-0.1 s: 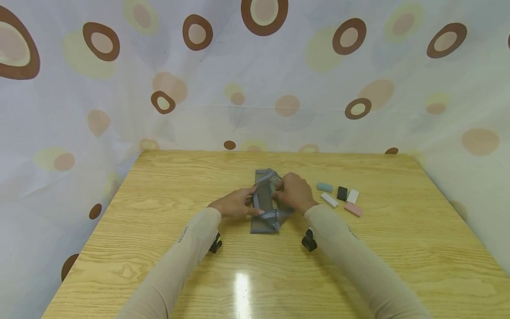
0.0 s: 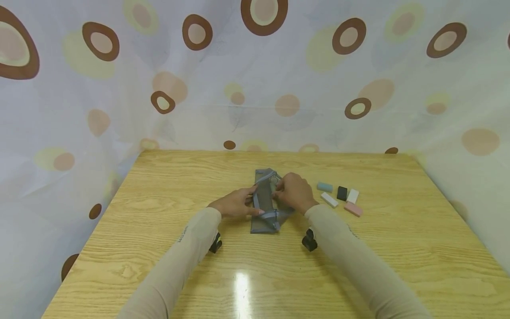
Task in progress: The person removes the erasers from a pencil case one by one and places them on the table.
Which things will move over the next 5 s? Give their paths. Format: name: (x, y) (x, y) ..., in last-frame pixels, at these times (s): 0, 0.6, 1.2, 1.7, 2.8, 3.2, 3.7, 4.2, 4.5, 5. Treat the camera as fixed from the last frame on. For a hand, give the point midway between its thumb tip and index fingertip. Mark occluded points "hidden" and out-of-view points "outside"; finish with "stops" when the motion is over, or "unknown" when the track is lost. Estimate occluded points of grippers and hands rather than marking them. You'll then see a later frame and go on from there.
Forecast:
gray-green eraser: (273, 188) (275, 190) (277, 192) (277, 192) (281, 192) (292, 187) (307, 189) (312, 197) stops
right hand: (279, 192) (283, 195) (288, 193) (286, 196) (291, 192) (302, 189) (317, 191) (321, 200) (322, 203) (323, 205)

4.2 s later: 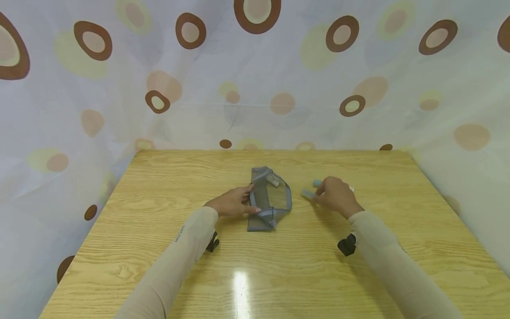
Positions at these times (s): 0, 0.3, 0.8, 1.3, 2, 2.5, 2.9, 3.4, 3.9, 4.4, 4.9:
right hand: (317, 198) (318, 200) (319, 202) (323, 205) (317, 195) (298, 186) (285, 190) (283, 188) stops

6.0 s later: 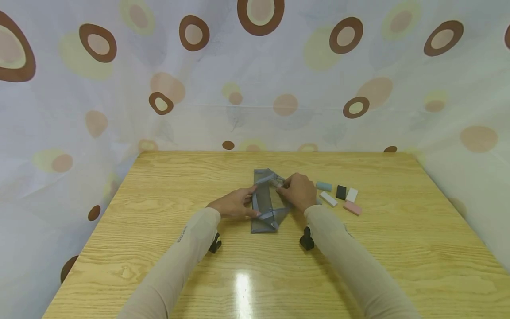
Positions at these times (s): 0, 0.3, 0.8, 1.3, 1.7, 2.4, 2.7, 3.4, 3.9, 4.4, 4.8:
pale pinkish-white eraser: (278, 182) (278, 182) (279, 183) (281, 185) (286, 184) (305, 186) (314, 192) (323, 202) (326, 208) (328, 213) (330, 216)
right hand: (285, 187) (285, 187) (287, 186) (291, 186) (298, 185) (315, 188) (324, 193) (333, 203) (336, 210) (339, 215) (340, 221)

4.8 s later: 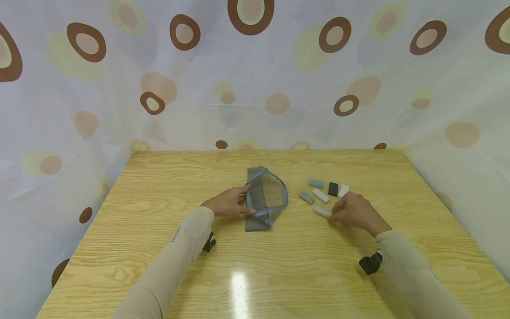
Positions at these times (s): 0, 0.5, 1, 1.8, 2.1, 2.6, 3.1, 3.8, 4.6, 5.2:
right hand: (332, 217) (332, 218) (329, 203) (286, 197) (285, 201) (286, 204) (280, 203) (287, 194) (305, 181) (307, 180)

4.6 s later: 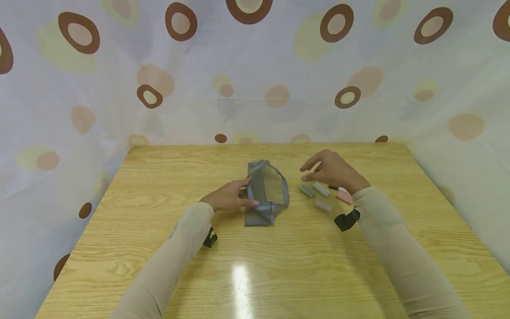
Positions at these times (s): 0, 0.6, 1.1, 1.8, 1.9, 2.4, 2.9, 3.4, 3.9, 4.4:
right hand: (305, 175) (307, 175) (307, 177) (298, 183) (293, 185) (277, 199) stops

